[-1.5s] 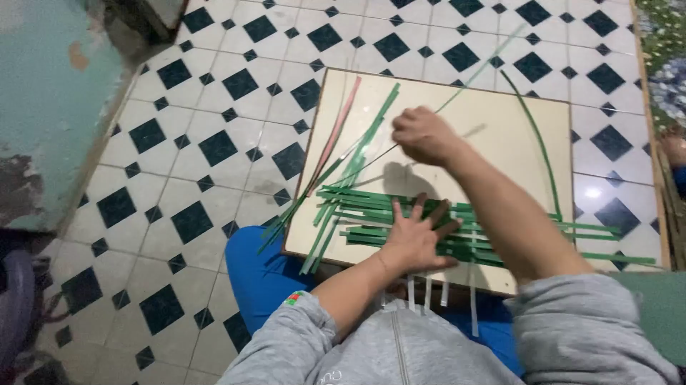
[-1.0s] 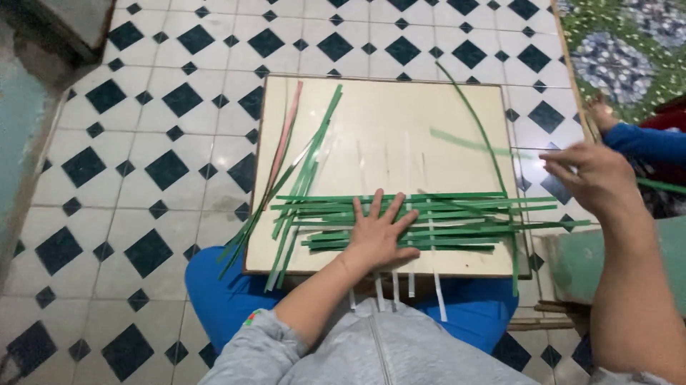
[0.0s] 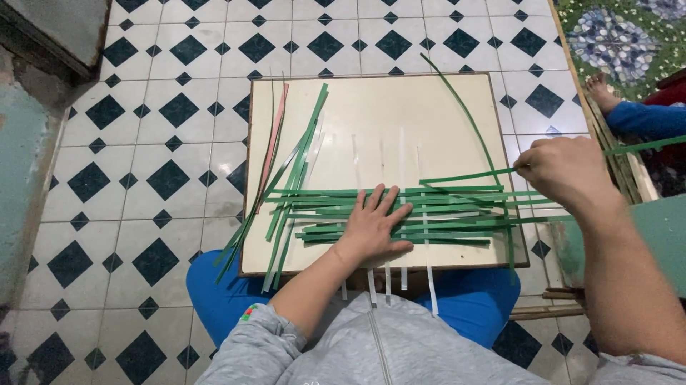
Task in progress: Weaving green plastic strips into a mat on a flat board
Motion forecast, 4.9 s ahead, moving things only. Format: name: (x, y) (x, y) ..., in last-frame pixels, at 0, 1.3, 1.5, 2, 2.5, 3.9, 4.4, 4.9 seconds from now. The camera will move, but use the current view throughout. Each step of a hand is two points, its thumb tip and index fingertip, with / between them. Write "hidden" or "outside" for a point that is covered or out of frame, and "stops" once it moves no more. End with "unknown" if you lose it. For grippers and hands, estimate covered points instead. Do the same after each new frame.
green plastic strip: (557, 161) (530, 159) (515, 163) (482, 180) (470, 180) (463, 164) (458, 171) (456, 178)
left hand: (415, 246)/(413, 204) (414, 245)/(412, 203) (415, 245)/(412, 203) (414, 249)/(412, 208) (412, 249)/(414, 207) (402, 250)/(398, 218) (406, 252)/(395, 220) (414, 249)/(409, 210)
right hand: (518, 167)/(519, 170) (485, 161)/(484, 164) (474, 167)/(470, 168) (446, 184)/(438, 178) (371, 182)/(371, 175) (348, 145)/(346, 143) (358, 132)/(349, 135) (357, 134)/(358, 126)

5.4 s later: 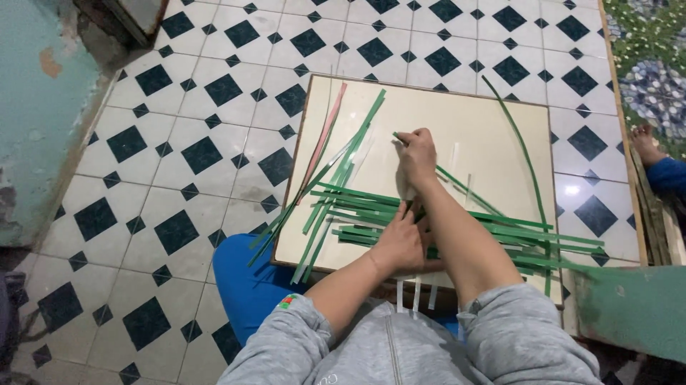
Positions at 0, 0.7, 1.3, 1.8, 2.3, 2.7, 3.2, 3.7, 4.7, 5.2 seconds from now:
green plastic strip: (489, 207) (487, 207) (472, 208) (463, 207) (460, 199) (425, 189) (423, 201) (429, 213) stops
left hand: (452, 269)/(444, 227) (445, 273)/(440, 234) (446, 272)/(451, 229) (447, 271)/(451, 230) (435, 266)/(438, 234) (430, 264)/(454, 235) (445, 269)/(445, 232) (442, 254)/(439, 219) (411, 272)/(412, 218) (367, 268)/(381, 200)
right hand: (398, 143)/(400, 137) (406, 165)/(402, 157) (455, 204)/(453, 201) (445, 205)/(444, 198) (357, 187)/(362, 182) (312, 179)/(315, 170) (420, 197)/(411, 200) (465, 208)/(458, 186) (461, 275)/(455, 225) (461, 277)/(452, 222)

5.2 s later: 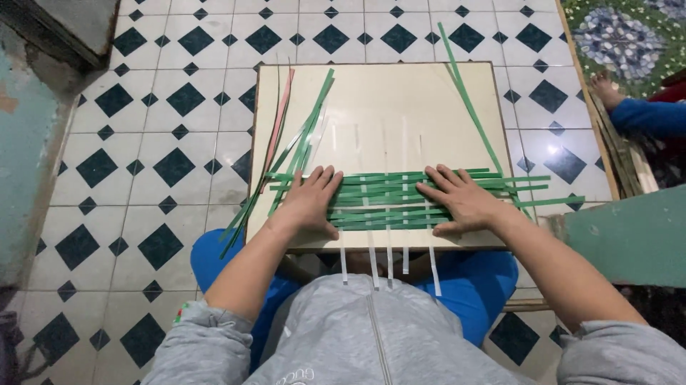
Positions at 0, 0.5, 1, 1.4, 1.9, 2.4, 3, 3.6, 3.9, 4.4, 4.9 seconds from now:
long green plastic strip: (485, 137) (470, 124) (466, 115) (513, 76) (548, 134) (548, 140) (548, 137) (524, 109) (546, 134) (525, 154) (504, 142)
left hand: (337, 242)/(342, 175) (411, 228)/(407, 181) (414, 230)/(412, 188) (418, 229)/(415, 187) stops
right hand: (429, 236)/(415, 186) (445, 124)/(465, 113) (457, 109)/(463, 106) (501, 76)/(494, 68) (507, 145)/(508, 147) (508, 153)/(509, 155) (483, 135)/(482, 134) (458, 119)/(455, 117) (481, 147)/(479, 150) (455, 155)/(451, 149) (440, 156)/(438, 154)

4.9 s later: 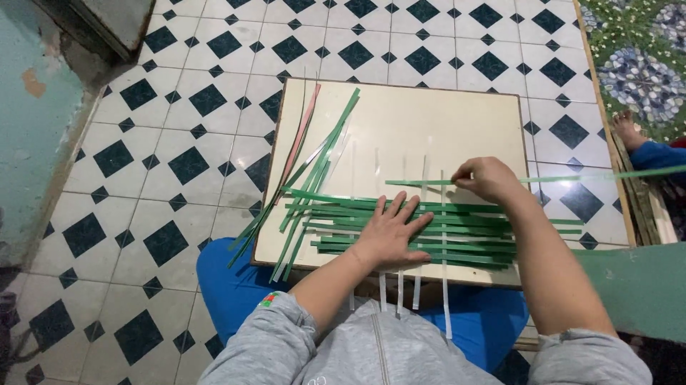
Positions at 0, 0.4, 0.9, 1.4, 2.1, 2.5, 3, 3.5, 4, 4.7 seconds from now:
long green plastic strip: (527, 180) (510, 193) (503, 189) (440, 179) (426, 196) stops
dark green plastic strip: hidden hidden hidden hidden hidden hidden hidden hidden (315, 163) (349, 142)
light green plastic strips: (323, 157) (323, 157) (323, 157) (323, 157) (323, 157) (323, 157) (323, 157) (323, 157) (322, 154) (347, 143)
left hand: (431, 259)/(433, 216) (432, 260)/(434, 220) (433, 262)/(420, 231) (433, 263)/(428, 224) (433, 260)/(433, 218) (434, 261)/(428, 221) (433, 264)/(432, 219) (433, 260)/(431, 219) stops
right hand: (457, 185)/(456, 182) (438, 193)/(431, 189) (372, 188)/(373, 184) (318, 192)/(322, 183) (413, 191)/(402, 193) (420, 191)/(408, 189) (443, 210)/(438, 205) (431, 198)/(429, 193) (304, 160)/(302, 160) (358, 134)/(357, 140)

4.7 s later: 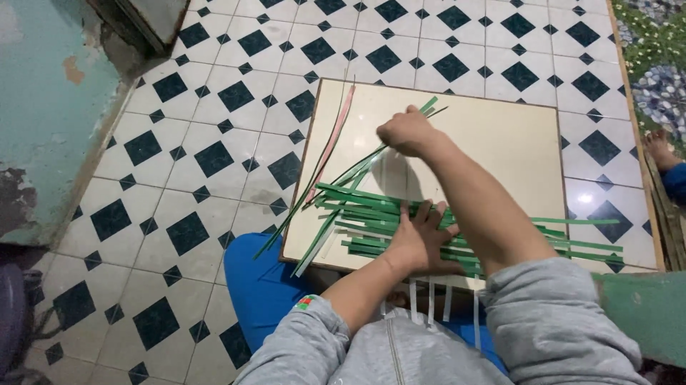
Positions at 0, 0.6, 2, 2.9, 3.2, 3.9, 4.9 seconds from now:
dark green plastic strip: (381, 148) (614, 235) (540, 209) (538, 211) (516, 205) (501, 209) (494, 210)
right hand: (391, 139)/(389, 146) (606, 232)/(617, 242) (447, 203)/(447, 200) (447, 208)/(452, 205) (428, 205)/(428, 197) (415, 182)/(421, 180) (414, 175)/(415, 177)

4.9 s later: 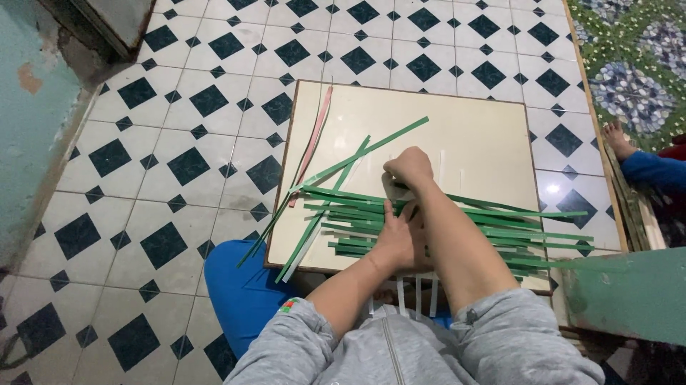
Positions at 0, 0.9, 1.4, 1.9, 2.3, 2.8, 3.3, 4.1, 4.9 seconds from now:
dark green plastic strip: (472, 201) (461, 197) (453, 197) (452, 197) (438, 199) (438, 201) (439, 202) (437, 202) (433, 202)
left hand: (441, 258)/(440, 221) (446, 264)/(444, 224) (457, 271)/(427, 233) (447, 265)/(444, 225) (446, 263)/(444, 224) (450, 267)/(447, 224) stops
right hand: (394, 171)/(395, 173) (402, 186)/(400, 181) (368, 195)/(371, 191) (431, 202)/(428, 199) (418, 192)/(416, 191) (424, 197)/(414, 201) (487, 200)/(481, 194) (426, 197)/(422, 196) (484, 208)/(478, 206)

